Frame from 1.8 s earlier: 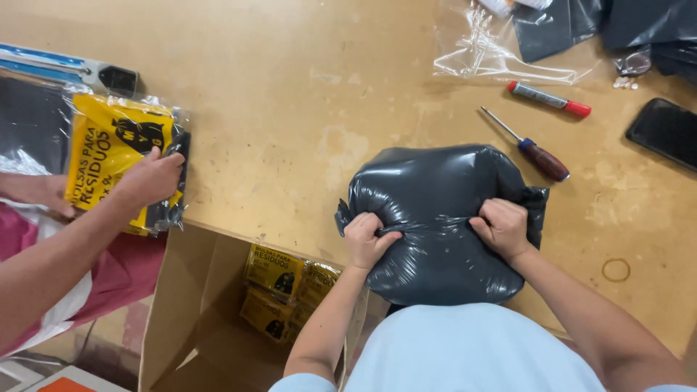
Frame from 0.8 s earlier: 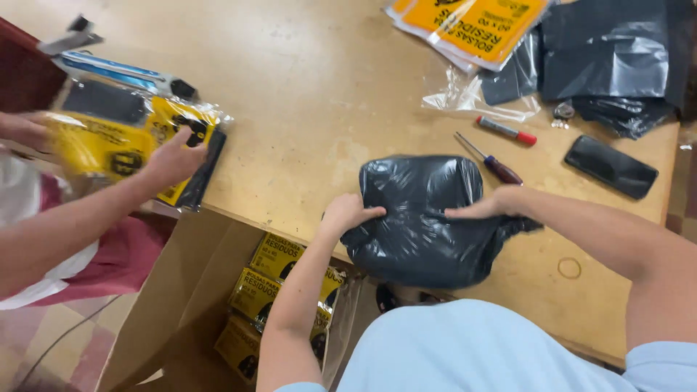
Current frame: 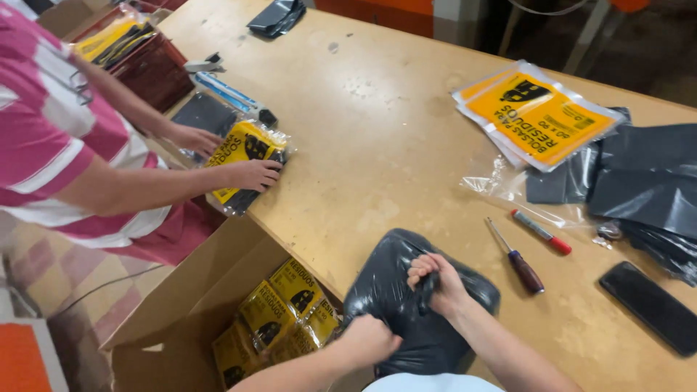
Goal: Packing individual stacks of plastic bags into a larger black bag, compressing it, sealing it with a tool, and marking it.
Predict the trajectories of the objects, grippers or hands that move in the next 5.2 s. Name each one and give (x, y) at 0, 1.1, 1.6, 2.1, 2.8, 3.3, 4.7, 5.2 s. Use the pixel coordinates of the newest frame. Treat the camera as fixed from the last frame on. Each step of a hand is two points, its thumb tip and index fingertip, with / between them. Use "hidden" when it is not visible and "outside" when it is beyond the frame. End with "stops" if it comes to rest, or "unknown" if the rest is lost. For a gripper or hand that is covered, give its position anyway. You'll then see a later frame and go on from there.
filled black plastic bag: (419, 299) (387, 277) (379, 277) (379, 269) (383, 277) (385, 275) (391, 244) (392, 251)
left hand: (400, 339)/(382, 342) (398, 315)/(384, 312) (380, 268)/(377, 264) (375, 273)/(386, 263) (373, 282)/(367, 280) (374, 278)/(373, 276) (370, 276)/(354, 279) (371, 278)/(354, 284)
right hand: (426, 256)/(437, 269) (374, 273)/(379, 287) (392, 288)/(394, 283) (388, 279)/(389, 287) (375, 297)/(387, 285) (376, 292)/(385, 286) (406, 265)/(423, 270) (414, 267)/(429, 270)

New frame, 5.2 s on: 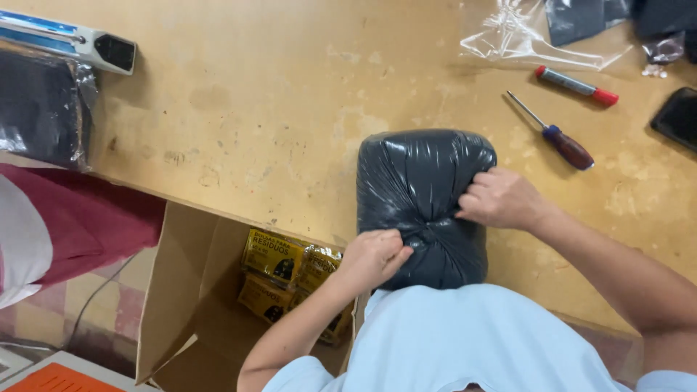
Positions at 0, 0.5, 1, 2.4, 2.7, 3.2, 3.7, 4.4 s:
filled black plastic bag: (425, 207) (430, 220) (427, 227) (423, 227) (422, 217) (423, 164) stops
marker with red ends: (576, 86) (576, 86) (576, 86) (576, 86) (576, 86) (576, 86) (554, 75) (502, 330)
left hand: (410, 249)/(390, 261) (445, 261)/(435, 261) (437, 237)/(446, 225) (395, 200)/(389, 204) (355, 197)/(341, 183) (371, 150)/(364, 139) (446, 261)/(441, 247) (472, 360)/(458, 347)
right hand: (456, 213)/(472, 205) (442, 211)/(433, 204) (433, 219)/(435, 222) (439, 262)/(455, 270) (474, 233)/(490, 209) (470, 149)/(473, 138) (581, 80)/(581, 71) (510, 308)/(503, 304)

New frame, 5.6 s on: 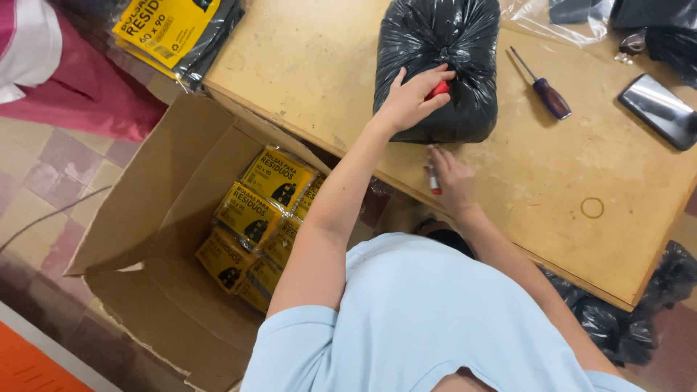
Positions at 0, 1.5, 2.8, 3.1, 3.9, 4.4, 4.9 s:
filled black plastic bag: (438, 65) (462, 43) (446, 55) (456, 98) outside outside outside
marker with red ends: (433, 174) (520, 111) (562, 78) stops
left hand: (445, 95)/(454, 77) (505, 117)/(498, 103) (436, 59)/(413, 59) (450, 105)/(417, 100) outside outside outside
right hand: (425, 168)/(427, 149) (516, 104)/(501, 118) (455, 63)/(463, 68) (459, 94)/(457, 113) outside outside outside

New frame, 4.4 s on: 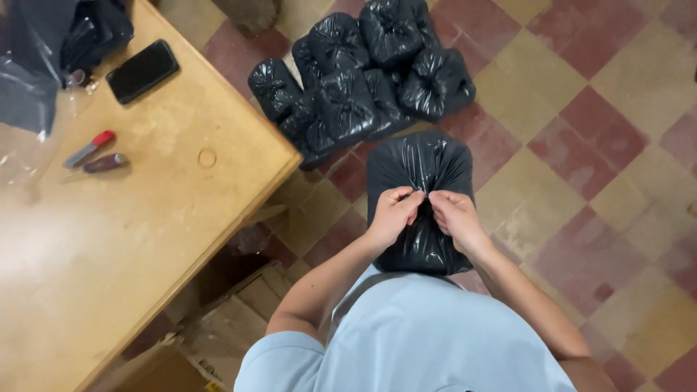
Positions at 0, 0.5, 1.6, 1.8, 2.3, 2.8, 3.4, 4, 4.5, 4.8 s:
filled black plastic bag: (420, 201) (401, 63) (376, 29) (376, 29) (376, 29) hidden hidden hidden hidden hidden
empty black plastic bag: hidden hidden hidden hidden hidden hidden hidden outside (49, 291) (112, 320)
left hand: (422, 193)/(414, 211) (404, 48)/(399, 55) (410, 116)/(411, 122) (395, 107)/(397, 115) (274, 228)/(277, 231) (200, 253)/(200, 257) (44, 115)/(50, 122) outside outside outside
right hand: (430, 195)/(435, 209) (406, 41)/(413, 48) (382, 58)/(393, 63) (356, 68)/(363, 69) (117, 123)/(141, 171) outside outside (29, 71)/(11, 50) (37, 159)/(40, 141) (91, 234)/(85, 211)

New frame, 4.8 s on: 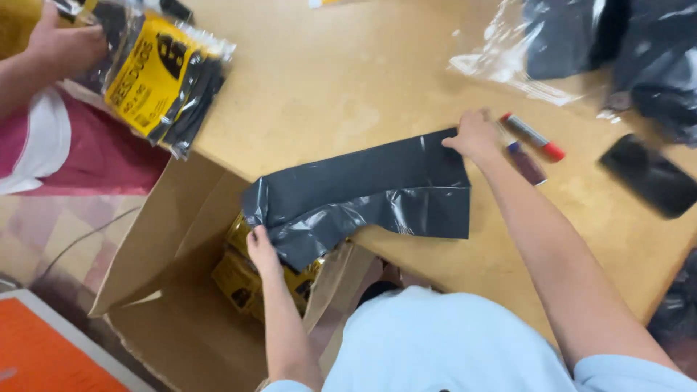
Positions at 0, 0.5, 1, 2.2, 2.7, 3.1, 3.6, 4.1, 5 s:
empty black plastic bag: (359, 196) (325, 219) (312, 215) (283, 214) (289, 226) (297, 193) (319, 187) (319, 194) (417, 184)
left hand: (261, 224)/(257, 226) (330, 208)/(300, 177) (294, 171)/(298, 173) (299, 199)/(297, 203) (291, 216)/(288, 221) (213, 211)/(220, 209) (266, 186)/(271, 185) (208, 123)/(195, 124) (262, 187)/(284, 168)
right hand: (442, 146)/(461, 126) (370, 177)/(367, 168) (375, 177)/(368, 174) (314, 207)/(309, 203) (323, 211)/(327, 199) (380, 118)/(385, 115) (344, 190)/(370, 176) (353, 245)/(354, 187) (539, 91)/(519, 65)

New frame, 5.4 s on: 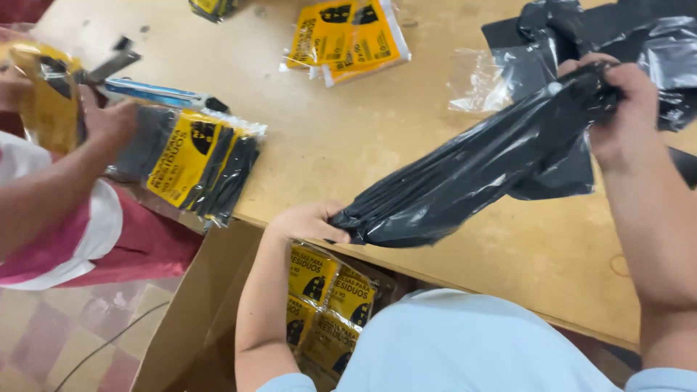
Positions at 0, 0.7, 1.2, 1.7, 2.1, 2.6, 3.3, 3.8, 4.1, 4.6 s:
empty black plastic bag: (485, 163) (437, 174) (454, 218) (440, 201) (434, 178) (425, 170) (461, 141) (461, 141) (461, 141) hidden
screwdriver with dark red handle: (523, 168) (523, 168) (523, 168) (523, 168) (523, 168) (533, 155) hidden hidden hidden hidden
open cardboard box of yellow packets: (267, 321) (267, 321) (267, 321) (267, 321) (267, 321) (267, 321) (267, 321) (267, 321) (252, 366) (240, 371)
left hand: (340, 232)/(357, 208) (308, 166)/(307, 151) (362, 215)/(347, 225) (413, 211)/(414, 206) (395, 213)/(401, 171) (428, 203)/(419, 180) (487, 215)/(475, 184) (406, 349)/(389, 339) (391, 390)/(375, 381) outside
right hand: (606, 78)/(585, 73) (566, 171)/(558, 146) (513, 224)/(547, 230) (465, 217)/(463, 196) (467, 215)/(465, 171) (523, 173)/(534, 148) (543, 118)/(541, 108) (448, 170)/(445, 166) (371, 313)/(361, 310) outside/(340, 386)

